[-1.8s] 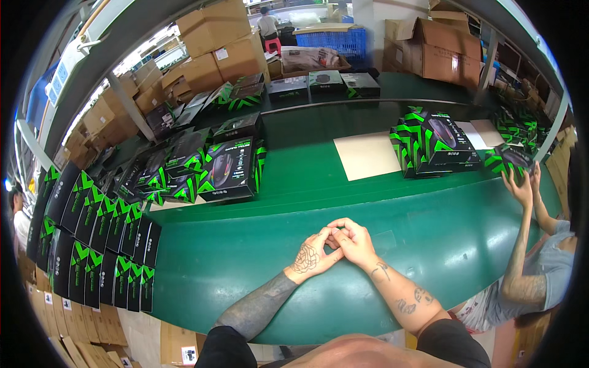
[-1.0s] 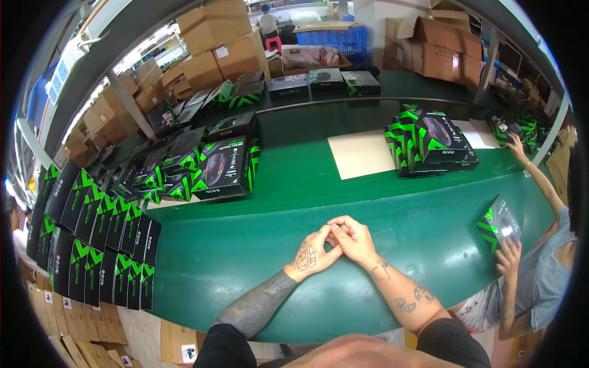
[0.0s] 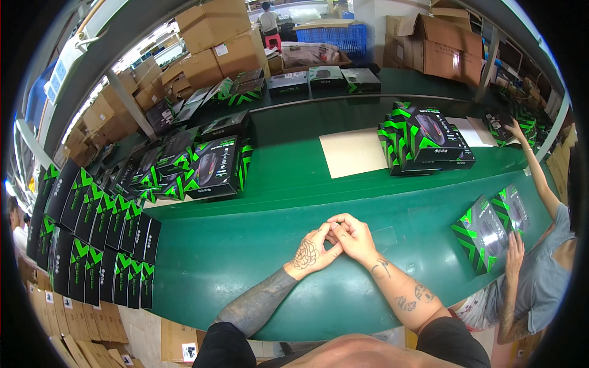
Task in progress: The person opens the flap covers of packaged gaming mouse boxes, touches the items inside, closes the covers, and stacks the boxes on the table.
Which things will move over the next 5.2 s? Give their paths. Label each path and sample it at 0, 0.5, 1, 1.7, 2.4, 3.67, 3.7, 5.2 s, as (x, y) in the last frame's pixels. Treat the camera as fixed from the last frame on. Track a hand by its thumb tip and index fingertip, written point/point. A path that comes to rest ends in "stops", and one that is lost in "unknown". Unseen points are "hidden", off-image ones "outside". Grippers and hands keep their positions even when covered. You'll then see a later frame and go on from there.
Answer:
left hand: (344, 244)/(337, 229) (348, 243)/(342, 228) (352, 243)/(346, 228) (357, 243)/(351, 227) (362, 242)/(354, 225) (367, 228)/(363, 218) (367, 228)/(363, 218) (352, 197)/(348, 192)
right hand: (334, 225)/(331, 222) (338, 224)/(335, 222) (342, 224)/(338, 221) (346, 223)/(344, 220) (351, 221)/(348, 219) unknown

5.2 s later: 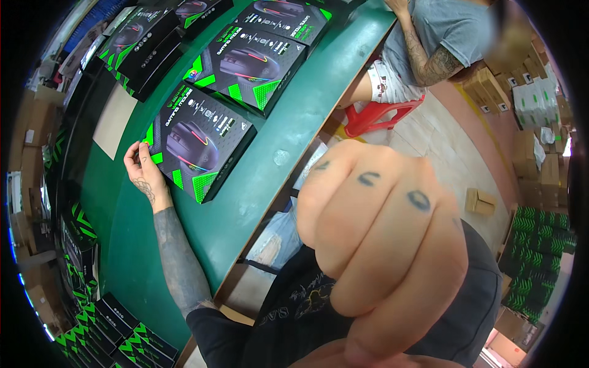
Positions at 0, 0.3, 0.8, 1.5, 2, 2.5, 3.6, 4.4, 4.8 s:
black and green gaming mouse box: (198, 138) (198, 138) (198, 138) (145, 279) hidden hidden hidden hidden hidden
black and green gaming mouse box: (248, 64) (248, 64) (248, 64) (164, 234) (184, 202) stops
black and green gaming mouse box: (285, 18) (285, 18) (285, 18) (185, 186) (234, 102) stops
black and green gaming mouse box: hidden outside outside (262, 128) (160, 267) (158, 268) (160, 272) (141, 281) (149, 280)
black and green gaming mouse box: hidden hidden hidden (267, 64) (267, 64) (309, 60) (201, 169) (184, 167) (223, 143)
left hand: (140, 144)/(138, 143) (145, 141)/(141, 139) (154, 144)/(147, 144) (156, 281)/(133, 280) (154, 320)/(135, 294) (174, 318)/(140, 290) (212, 285)/(147, 279) (182, 239)/(129, 239) (200, 243)/(140, 236)
right hand: (365, 344)/(353, 324) (311, 27)/(317, 18) outside (302, 92)/(288, 67) (258, 143)/(239, 94) (355, 44)/(338, 26) (263, 181)/(229, 132) (230, 105)/(232, 98) (265, 82)/(252, 75)

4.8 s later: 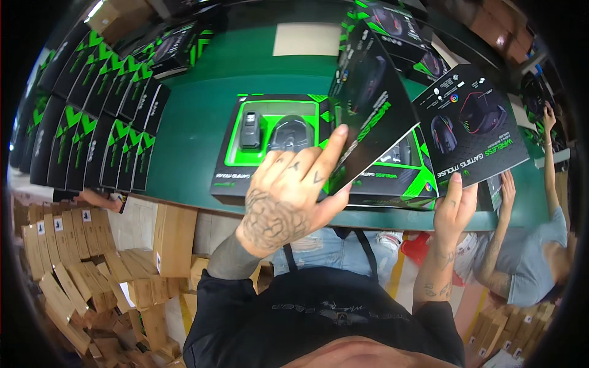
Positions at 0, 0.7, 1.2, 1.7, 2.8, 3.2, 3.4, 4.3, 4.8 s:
black and green gaming mouse box: hidden (286, 132) (286, 132) (286, 132) (286, 132) (286, 132) (286, 132) (270, 134) (246, 148)
black and green gaming mouse box: (325, 145) (325, 145) (325, 145) (325, 145) (349, 137) (351, 143) (346, 146) (340, 151) (340, 151)
black and green gaming mouse box: (432, 159) (432, 159) (432, 159) (432, 159) (421, 165) (420, 162) stops
black and green gaming mouse box: (274, 143) (222, 164) (245, 162) (157, 36) (186, 49) stops
black and green gaming mouse box: (396, 161) (355, 204) (350, 179) (259, 31) (241, 39) stops
left hand: (338, 183)/(339, 127) (194, 183)/(158, 168) (222, 186)/(201, 153) (141, 103)/(107, 101) (312, 169)/(314, 135) (300, 139)/(289, 133) (302, 159)/(297, 157) (240, 161)/(229, 130) (208, 199)/(194, 183)
right hand: (456, 175)/(453, 163) (463, 222)/(463, 206) (392, 227)/(409, 186) (326, 96)/(335, 47) (466, 186)/(452, 205) (469, 179)/(456, 196) (447, 191)/(445, 191) (439, 204)/(453, 186) (446, 205)/(458, 188)

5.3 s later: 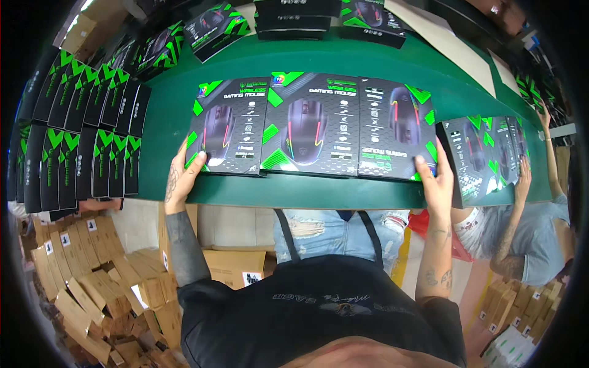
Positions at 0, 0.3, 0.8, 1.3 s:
black and green gaming mouse box: (228, 125) (201, 101) (170, 81) hidden
black and green gaming mouse box: (311, 124) (295, 89) (261, 68) (261, 68)
black and green gaming mouse box: (398, 129) (395, 93) (352, 43) (345, 45)
left hand: (199, 153)/(189, 132) (181, 137)/(167, 106) (135, 118)/(130, 93) unknown
right hand: (422, 158)/(434, 137) (423, 128)/(440, 101) (382, 70)/(391, 58) (380, 77)/(398, 62)

